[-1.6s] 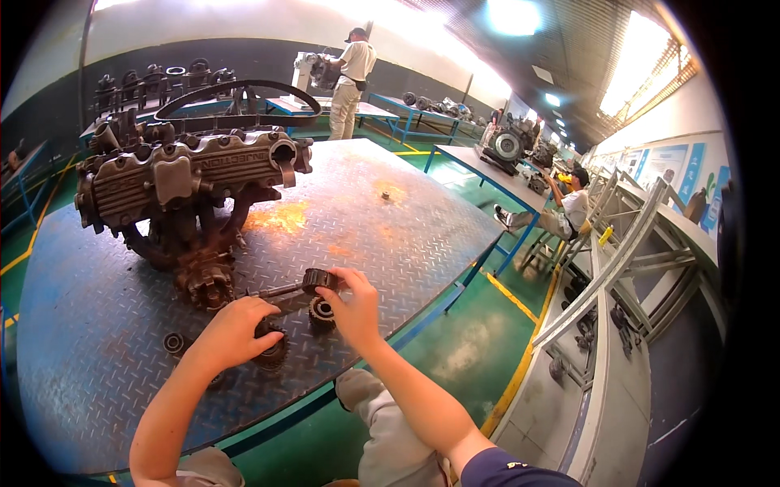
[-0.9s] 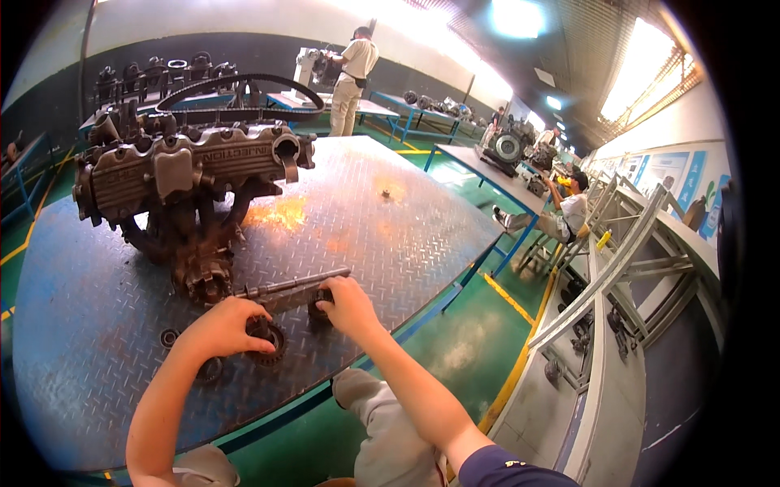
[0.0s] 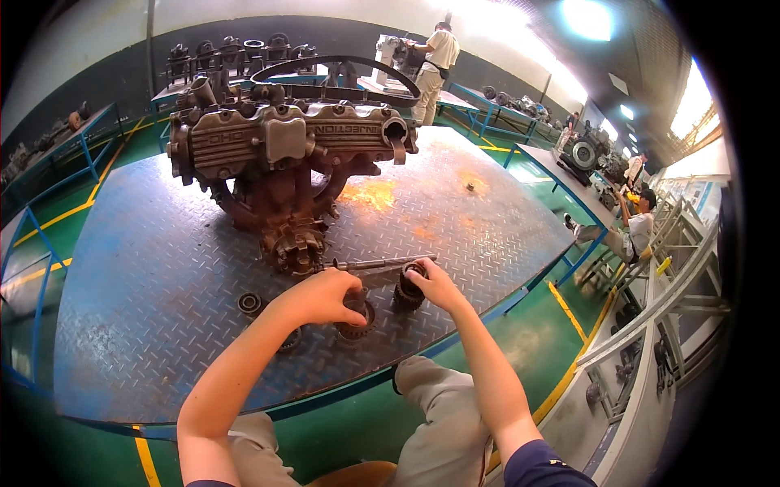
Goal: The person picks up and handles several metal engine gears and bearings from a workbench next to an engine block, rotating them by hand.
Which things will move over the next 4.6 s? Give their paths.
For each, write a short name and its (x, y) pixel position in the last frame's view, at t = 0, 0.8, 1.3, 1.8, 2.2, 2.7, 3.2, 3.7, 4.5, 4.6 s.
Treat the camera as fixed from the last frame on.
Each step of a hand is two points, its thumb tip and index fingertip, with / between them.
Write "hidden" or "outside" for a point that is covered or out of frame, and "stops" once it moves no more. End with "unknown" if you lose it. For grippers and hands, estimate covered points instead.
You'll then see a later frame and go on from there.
wide toothed steel gear: hidden hidden hidden hidden (300, 304) (305, 304) (340, 279) (360, 301) (362, 310) (363, 310)
left hand: (361, 324)/(357, 294) (360, 324)/(355, 292) (349, 337)/(356, 295) (326, 340)/(326, 314) (283, 316)/(286, 282) (306, 324)/(298, 299) (339, 306)/(351, 257) (353, 321)/(370, 281) (357, 334)/(372, 274) (359, 335)/(372, 275)
right hand: (407, 274)/(412, 266) (407, 299)/(415, 267) (397, 314)/(409, 257) (367, 353)/(361, 291) (358, 350)/(354, 291) (356, 351)/(349, 292) (356, 350)/(348, 294) (356, 353)/(345, 297) (361, 354)/(350, 287) (360, 354)/(350, 287)

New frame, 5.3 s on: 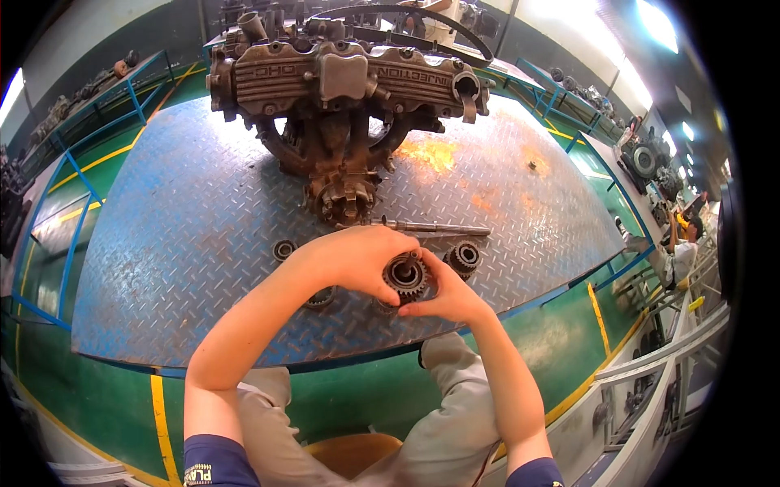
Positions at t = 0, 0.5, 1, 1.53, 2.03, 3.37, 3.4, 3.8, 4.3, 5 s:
small steel bearing ring: (285, 251) (285, 251) (285, 251) (285, 251) (285, 251) (285, 251) (285, 251) (285, 251) (288, 250) (337, 252)
left hand: (391, 303)/(412, 260) (312, 312)/(316, 275) (308, 307)/(309, 282) (308, 306)/(309, 279) (308, 307)/(309, 278) (309, 306)/(308, 279) (309, 306)/(307, 279) (311, 306)/(310, 279) (291, 255)/(287, 226) (338, 276)/(351, 242)
right hand: (400, 314)/(400, 251) (402, 306)/(403, 246) (397, 305)/(399, 248) (400, 310)/(411, 242) (447, 266)/(461, 232) (451, 261)/(468, 235) (450, 262)/(467, 236) (451, 267)/(469, 233) stops

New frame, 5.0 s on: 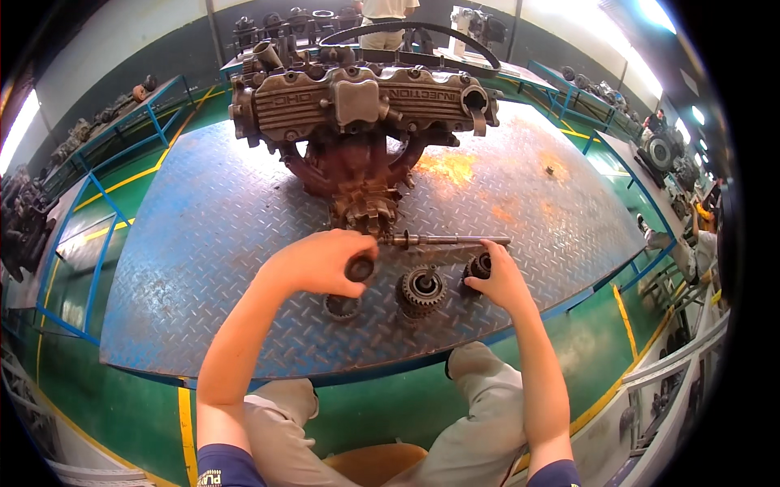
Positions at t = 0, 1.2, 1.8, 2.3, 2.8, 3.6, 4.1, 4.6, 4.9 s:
small steel bearing ring: (358, 268) (417, 275) (422, 280) (423, 276) (418, 277) (418, 277) hidden hidden hidden
splined steel sleeve ring: (342, 304) (342, 304) (342, 304) (342, 304) (339, 302) (350, 283) (415, 267) (425, 277) (428, 274)
left hand: (360, 290)/(372, 258) (404, 295)/(417, 256) (375, 273)/(383, 234) (377, 276)/(381, 239) (339, 316)/(341, 278) (348, 306)/(344, 272) (406, 296)/(434, 238) (417, 298)/(435, 256) (419, 300)/(434, 253)
right hand: (468, 281)/(484, 241) (467, 267)/(484, 255) (417, 310)/(426, 264) (414, 295)/(427, 255) (455, 280)/(474, 226) (463, 274)/(484, 250) (458, 275)/(479, 251) (463, 270)/(484, 248) (464, 268)/(488, 240)

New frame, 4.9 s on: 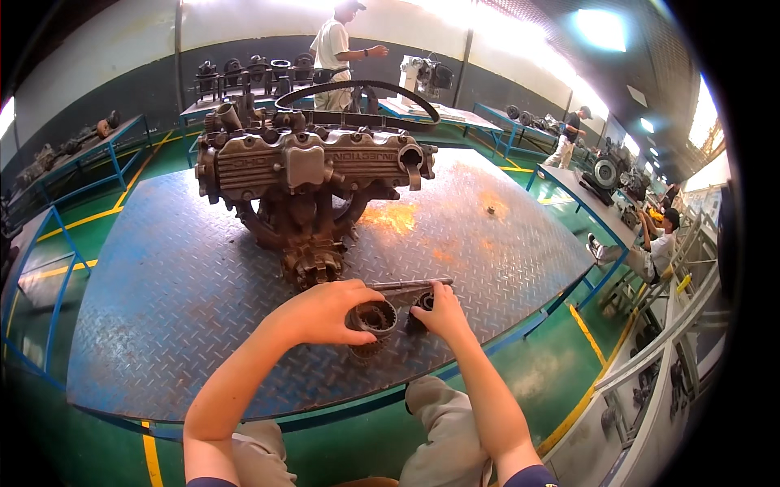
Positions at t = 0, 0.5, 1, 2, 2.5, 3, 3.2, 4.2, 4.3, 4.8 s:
small steel bearing ring: hidden hidden hidden hidden hidden (375, 311) (374, 305) (391, 286) (396, 289) (401, 298)
splined steel sleeve ring: (374, 317) (374, 318) (380, 319) (380, 312) (380, 311) (410, 294) (415, 295) (403, 295) (401, 294) (400, 301)
left hand: (369, 340)/(380, 299) (370, 345)/(381, 295) (371, 346)/(385, 297) (366, 335)/(381, 282) (366, 334)/(379, 292) (379, 334)/(379, 303) (384, 330)/(382, 299) (391, 311)/(391, 264) (398, 316)/(398, 268) (408, 325)/(412, 273)
right hand: (412, 311)/(433, 282) (381, 358)/(383, 298) (374, 347)/(380, 294) (372, 337)/(381, 289) (370, 338)/(382, 289) (391, 318)/(417, 273) (400, 320)/(421, 274) (384, 315)/(413, 273) (387, 315)/(415, 273) (383, 322)/(416, 277)

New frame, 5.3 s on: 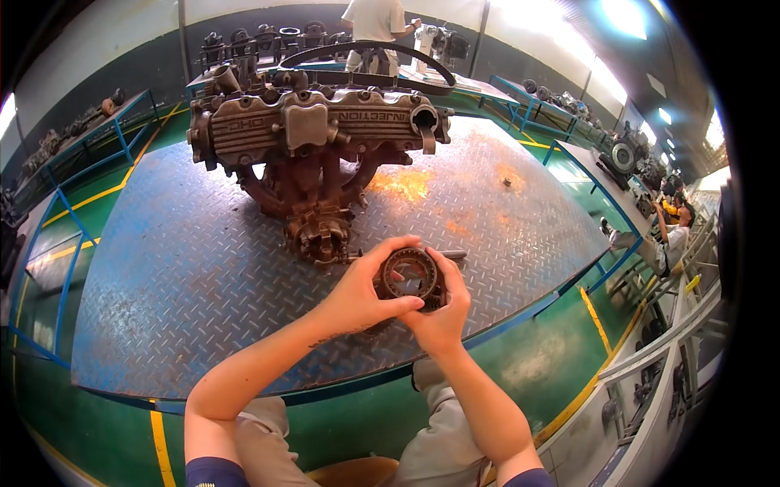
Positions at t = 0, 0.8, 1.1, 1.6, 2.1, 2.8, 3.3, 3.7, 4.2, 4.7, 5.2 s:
splined steel sleeve ring: (409, 278) (379, 290) (331, 350) (294, 353) (292, 346) (302, 350) (305, 355) (308, 358) (321, 350) (330, 357) (324, 364)
left hand: (416, 308)/(423, 247) (370, 304)/(371, 266) (328, 367)/(331, 351) (301, 367)/(298, 338) (290, 362)/(299, 333) (291, 363)/(300, 338) (297, 375)/(302, 353) (302, 380)/(306, 355) (312, 366)/(319, 344) (322, 378)/(327, 343) (312, 384)/(311, 338)
right hand: (391, 298)/(427, 251) (356, 317)/(403, 261) (324, 378)/(347, 318) (296, 376)/(303, 319) (289, 375)/(294, 313) (306, 380)/(305, 314) (332, 388)/(319, 334) (322, 387)/(318, 353) (334, 381)/(336, 357) (344, 386)/(349, 367) (331, 385)/(329, 365)

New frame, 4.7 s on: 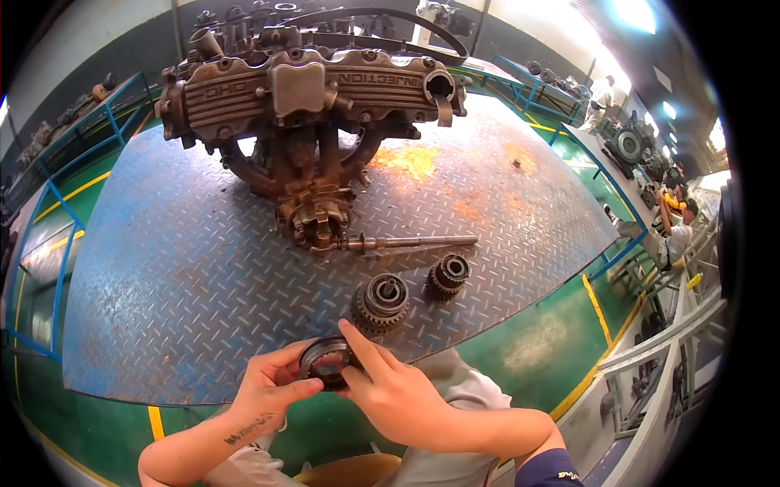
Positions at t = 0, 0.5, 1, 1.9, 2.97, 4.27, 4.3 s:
splined steel sleeve ring: (329, 363) (322, 368) (320, 373) (319, 361) (316, 357) (310, 357) (310, 362)
left hand: (321, 388)/(326, 345) (310, 394)/(307, 338) (316, 393)/(316, 339) (316, 382)/(307, 327) (307, 387)/(304, 322) (306, 396)/(305, 327) (308, 397)/(306, 328)
right hand: (346, 395)/(351, 373) (331, 392)/(328, 370) (325, 388)/(325, 386) (326, 388)/(328, 386) (321, 387)/(317, 379) (310, 385)/(308, 371) (312, 385)/(310, 371)

